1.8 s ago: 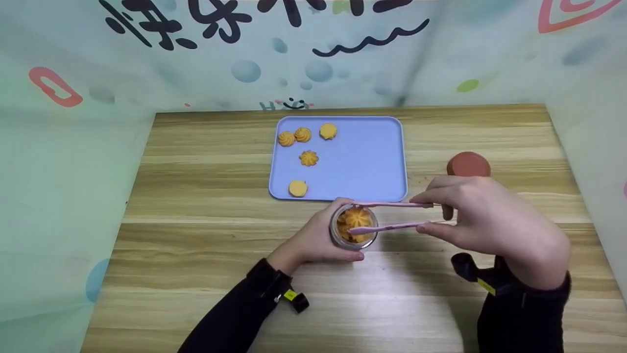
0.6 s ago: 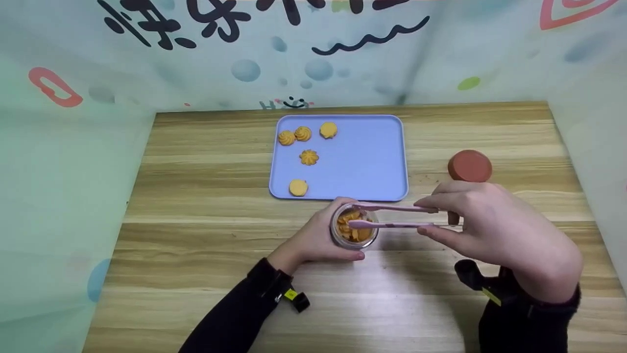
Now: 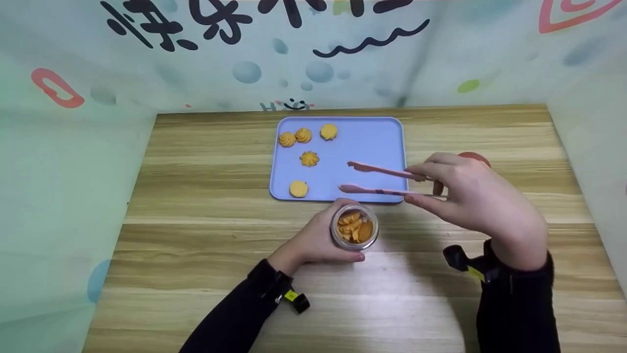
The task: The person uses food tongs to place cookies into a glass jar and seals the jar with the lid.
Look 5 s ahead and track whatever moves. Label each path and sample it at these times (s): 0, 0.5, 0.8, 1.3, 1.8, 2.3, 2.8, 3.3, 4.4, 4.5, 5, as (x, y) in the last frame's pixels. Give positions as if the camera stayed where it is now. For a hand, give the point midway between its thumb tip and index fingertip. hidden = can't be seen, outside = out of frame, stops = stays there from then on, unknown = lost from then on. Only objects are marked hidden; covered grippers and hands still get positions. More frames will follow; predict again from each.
pink food tongs: (388, 182) (372, 147) (357, 140) (350, 138) (350, 139) (351, 140) (359, 141) (381, 166) (407, 205) (407, 211) (402, 216)
golden cookie with flat base: (329, 132) (329, 132) (329, 132) (329, 132) (329, 132) (328, 132) (331, 131) (343, 163) (360, 208) (360, 214) (358, 221)
right hand: (404, 181) (383, 148) (369, 142) (360, 139) (359, 141) (361, 143) (369, 142) (395, 165) (423, 204) (423, 209) (417, 214)

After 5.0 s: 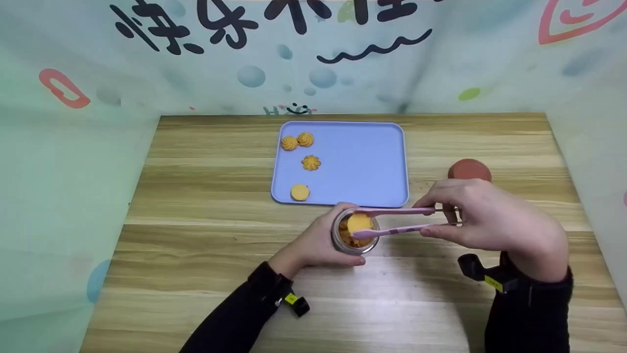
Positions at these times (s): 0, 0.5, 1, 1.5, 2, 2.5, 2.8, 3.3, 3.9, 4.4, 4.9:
pink food tongs: (403, 221) (398, 224) (397, 223) (399, 225) (393, 227) (389, 204) (378, 183) (357, 160) (329, 145) stops
golden cookie with flat base: (360, 226) (356, 229) (346, 234) stops
right hand: (418, 219) (409, 223) (409, 222) (414, 224) (408, 225) (403, 202) (390, 183) (366, 162) (342, 145) (337, 141) (338, 141)

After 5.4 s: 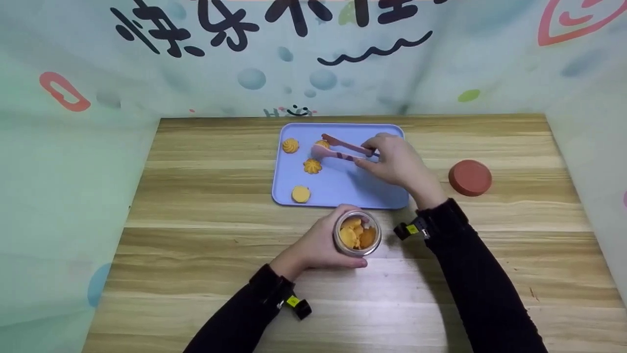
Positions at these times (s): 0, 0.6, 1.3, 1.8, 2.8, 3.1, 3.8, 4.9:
pink food tongs: (346, 151) (387, 179) (416, 216) (414, 225) (420, 230) (416, 228) (410, 217) (344, 165)
golden swirl cookie: (321, 148) (348, 181) (369, 223) (368, 231) (363, 243) stops
right hand: (358, 150) (403, 176) (432, 214) (429, 223) (434, 227) (432, 227) (426, 215) (354, 163)

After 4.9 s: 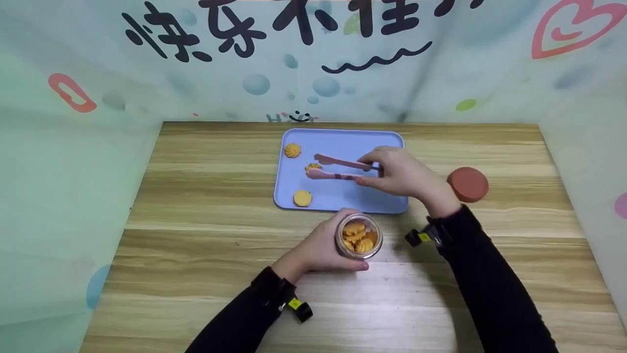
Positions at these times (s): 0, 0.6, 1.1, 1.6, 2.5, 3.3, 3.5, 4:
pink food tongs: (346, 170) (316, 153) (313, 148) (315, 149) (336, 155) (394, 161) (402, 176) (413, 205)
golden swirl cookie: (292, 150) (292, 150) (293, 146) (296, 146) (316, 152) (352, 157) (356, 176) (366, 209)
right hand: (356, 167) (325, 151) (324, 147) (327, 147) (348, 154) (409, 164) (419, 174) (428, 204)

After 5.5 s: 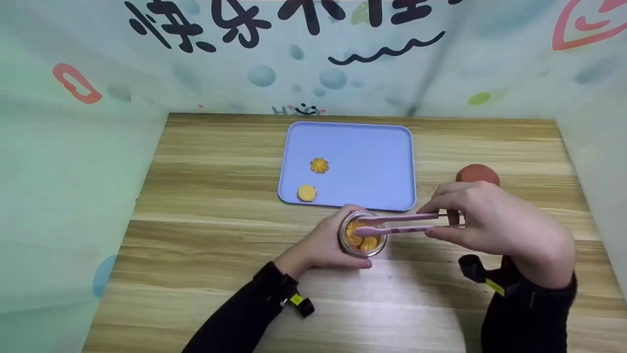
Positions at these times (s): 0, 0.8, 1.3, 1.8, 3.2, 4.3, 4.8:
pink food tongs: (407, 224) (398, 225) (398, 206) (383, 166) (344, 168) (369, 159) (366, 163)
golden flower-shaped cookie: (319, 166) (319, 166) (319, 166) (319, 166) (319, 165) (338, 163) (341, 160)
right hand: (422, 221) (413, 222) (414, 203) (398, 169) (356, 166) (382, 159) (378, 162)

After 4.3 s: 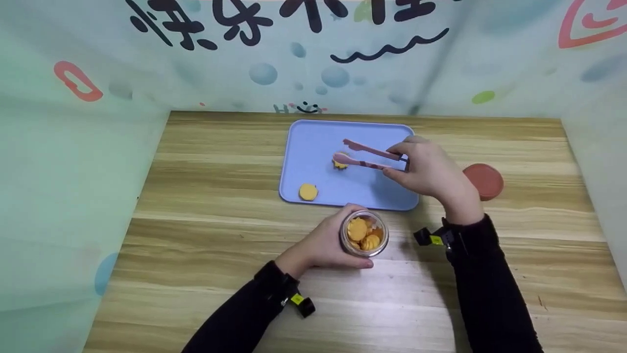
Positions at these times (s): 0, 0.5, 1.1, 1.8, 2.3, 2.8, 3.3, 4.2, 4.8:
pink food tongs: (371, 158) (367, 162) (366, 164) (392, 168) (415, 222) (408, 234) (410, 235) (401, 233) (389, 195)
golden flower-shaped cookie: (340, 162) (343, 159) (342, 156) (349, 164) (363, 223) (361, 236) (362, 243) stops
right hand: (384, 158) (380, 161) (379, 163) (405, 169) (434, 221) (426, 234) (427, 234) (419, 231) (406, 196)

